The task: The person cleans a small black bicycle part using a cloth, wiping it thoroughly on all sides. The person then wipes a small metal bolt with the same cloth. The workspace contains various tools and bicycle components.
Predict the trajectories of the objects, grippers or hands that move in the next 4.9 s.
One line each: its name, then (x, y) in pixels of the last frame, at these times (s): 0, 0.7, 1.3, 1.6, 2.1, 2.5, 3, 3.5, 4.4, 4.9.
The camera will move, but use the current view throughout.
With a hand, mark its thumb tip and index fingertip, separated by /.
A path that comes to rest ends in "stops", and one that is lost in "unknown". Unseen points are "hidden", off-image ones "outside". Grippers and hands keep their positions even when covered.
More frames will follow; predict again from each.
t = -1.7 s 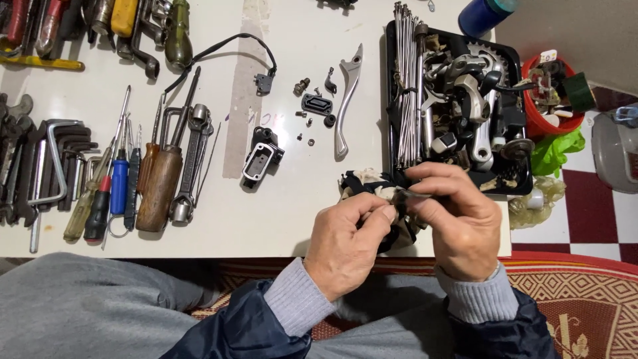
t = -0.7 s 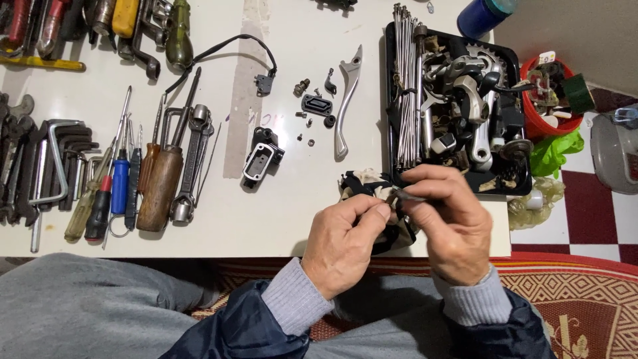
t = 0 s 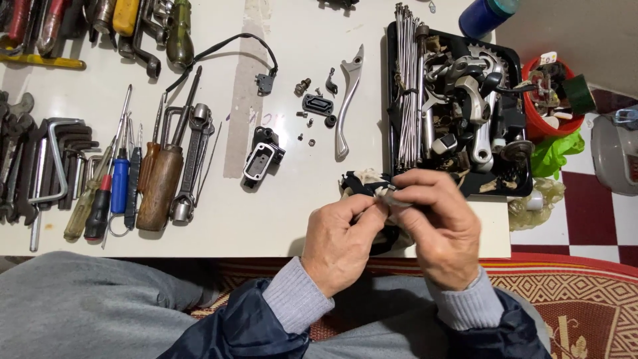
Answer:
folded piece of gray sandpaper: (396, 199) (396, 198) (404, 195) (409, 192) (403, 199) (410, 195) (404, 196) (393, 201) (404, 201) (409, 195)
right hand: (398, 210)/(396, 197) (400, 206)/(397, 197) (406, 205)/(405, 193) (412, 204)/(411, 191) (404, 208)/(402, 197) (410, 208)/(411, 196) (407, 208)/(406, 194) (396, 210)/(395, 199) (406, 210)/(406, 198) (410, 207)/(412, 195)

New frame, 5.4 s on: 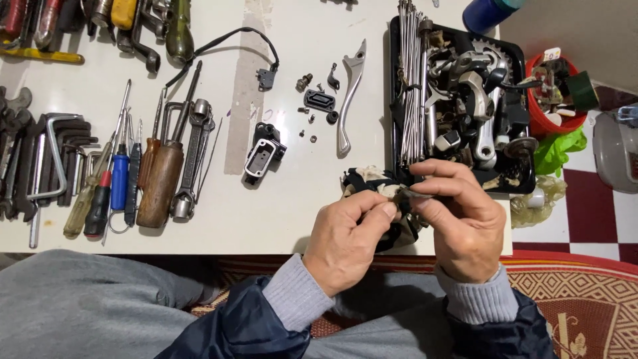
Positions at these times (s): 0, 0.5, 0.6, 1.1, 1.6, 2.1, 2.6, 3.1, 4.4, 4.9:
small metal bolt: (397, 199) (390, 201) (395, 201) (398, 202) (395, 201) (389, 201) (378, 200) (383, 199) (393, 202) (391, 205)
folded piece of gray sandpaper: (416, 193) (403, 200) (417, 194) (413, 194) (410, 196) (404, 198) (390, 199) (396, 195) (412, 196) (402, 200)
right hand: (415, 205)/(418, 190) (406, 208)/(404, 197) (415, 206)/(417, 192) (416, 206)/(418, 190) (410, 208)/(413, 192) (409, 206)/(409, 195) (393, 210)/(391, 198) (402, 207)/(400, 194) (412, 208)/(416, 194) (402, 209)/(400, 197)

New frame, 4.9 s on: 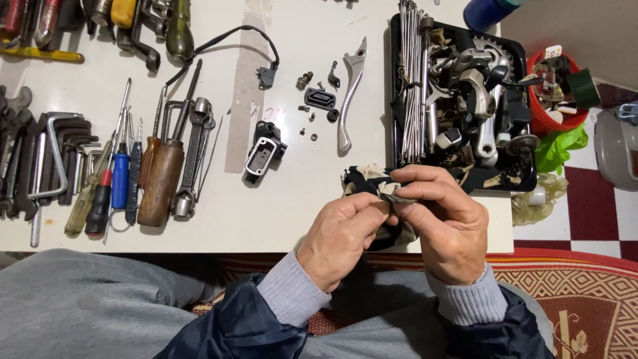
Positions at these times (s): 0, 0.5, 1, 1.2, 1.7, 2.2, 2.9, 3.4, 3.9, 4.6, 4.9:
folded piece of gray sandpaper: (401, 198) (415, 192) (416, 187) (419, 190) (411, 195) (417, 192) (403, 201) (417, 200) (416, 195) (396, 201) (426, 188)
right hand: (401, 207)/(400, 196) (414, 204)/(416, 190) (421, 200)/(422, 185) (431, 201)/(431, 184) (411, 205)/(414, 191) (419, 205)/(423, 189) (406, 211)/(407, 199) (420, 210)/(420, 195) (418, 206)/(421, 192) (400, 212)/(399, 199) (438, 199)/(440, 185)

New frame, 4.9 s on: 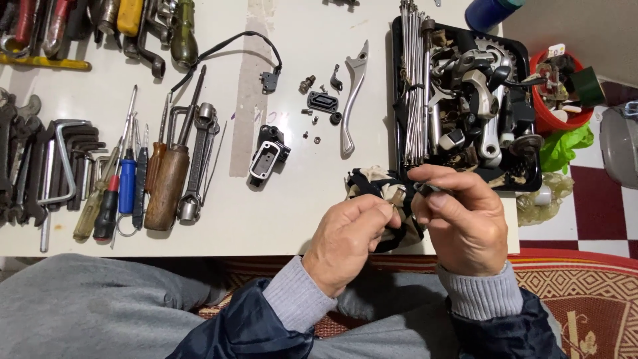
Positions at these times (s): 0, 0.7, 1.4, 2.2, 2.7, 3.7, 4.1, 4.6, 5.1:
small metal bolt: (397, 198) (400, 202) (397, 207) (397, 201) (400, 202) (400, 204) (399, 203) (388, 204) (370, 174)
folded piece of gray sandpaper: (427, 188) (416, 196) (410, 202) (420, 195) (417, 198) (417, 204) (416, 199) (403, 205) (394, 173)
left hand: (385, 212)/(396, 228) (392, 216)/(397, 225) (391, 216)/(398, 232) (390, 217)/(397, 224) (392, 216)/(402, 232) (391, 215)/(402, 229) (388, 213)/(400, 231) (380, 212)/(392, 223) (365, 192)/(377, 198)
right hand: (439, 200)/(440, 185) (419, 207)/(424, 192) (413, 213)/(415, 199) (421, 208)/(427, 194) (420, 210)/(427, 199) (416, 214)/(424, 203) (419, 211)/(425, 198) (412, 214)/(415, 204) (390, 186)/(399, 173)

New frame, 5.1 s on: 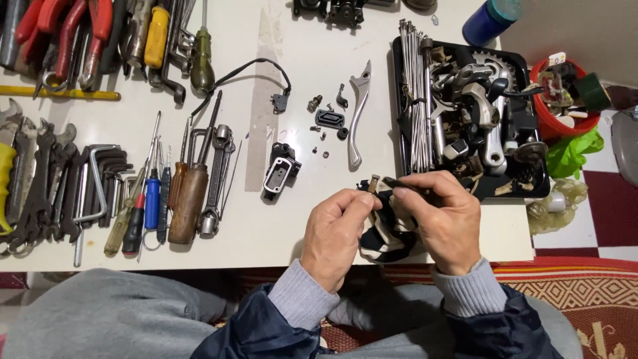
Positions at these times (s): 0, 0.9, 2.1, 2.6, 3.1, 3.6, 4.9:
small metal bolt: (373, 185) (408, 204) (413, 208) (413, 211) (415, 212) (417, 211) (440, 213)
folded piece of gray sandpaper: (396, 183) (497, 198) (523, 215) (530, 218) (505, 206) (495, 205) (501, 231)
left hand: (368, 202)/(380, 208) (403, 219)/(415, 228) (404, 222)/(416, 232) (405, 225)/(417, 236) (408, 225)/(419, 236) (409, 225)/(421, 236) (438, 227)/(436, 231)
right hand: (393, 196)/(401, 184) (489, 203)/(493, 194) (527, 215)/(526, 205) (541, 218)/(533, 204) (515, 207)/(512, 197) (509, 210)/(513, 206) (515, 237)/(505, 216)

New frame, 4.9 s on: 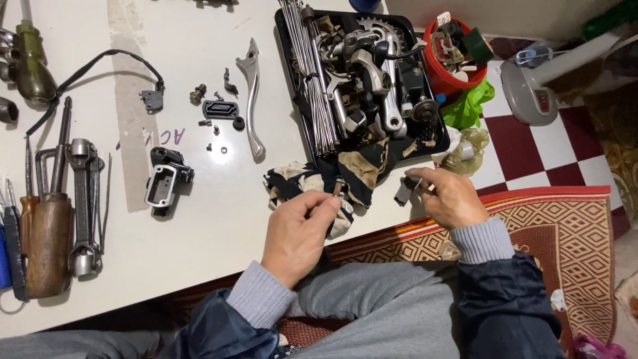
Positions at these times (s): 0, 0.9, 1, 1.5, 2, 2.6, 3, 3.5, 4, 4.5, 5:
small metal bolt: (337, 188) (355, 164) (356, 162) (372, 152) (383, 149) (386, 150) (389, 157) (388, 153) (392, 156) (391, 154) (391, 151)
folded piece of gray sandpaper: (406, 189) hidden hidden hidden hidden hidden hidden (391, 197) stops
black and beige patterned cloth: (329, 182) (343, 164) (345, 162) (370, 148) (375, 143) (376, 144) (386, 139) (385, 137) (387, 134) (382, 138) (381, 137)
left hand: (336, 204)/(339, 208) (350, 177)/(354, 182) (351, 175)/(353, 179) (367, 164)/(366, 167) (379, 155)/(377, 158) (380, 163)/(379, 168) (383, 169)/(387, 176) (384, 162)/(387, 165) (385, 165)/(393, 168) (382, 165)/(393, 168) (381, 158)/(386, 165)
right hand: (419, 192)/(408, 175) (372, 170)/(375, 172) (370, 169)/(374, 170) (392, 155)/(386, 145) (383, 160)/(379, 150) (389, 161)/(389, 157) (399, 158)/(405, 155) (397, 155)/(404, 155) (403, 155)/(407, 154) (401, 157)/(404, 155) (397, 158)/(406, 156)

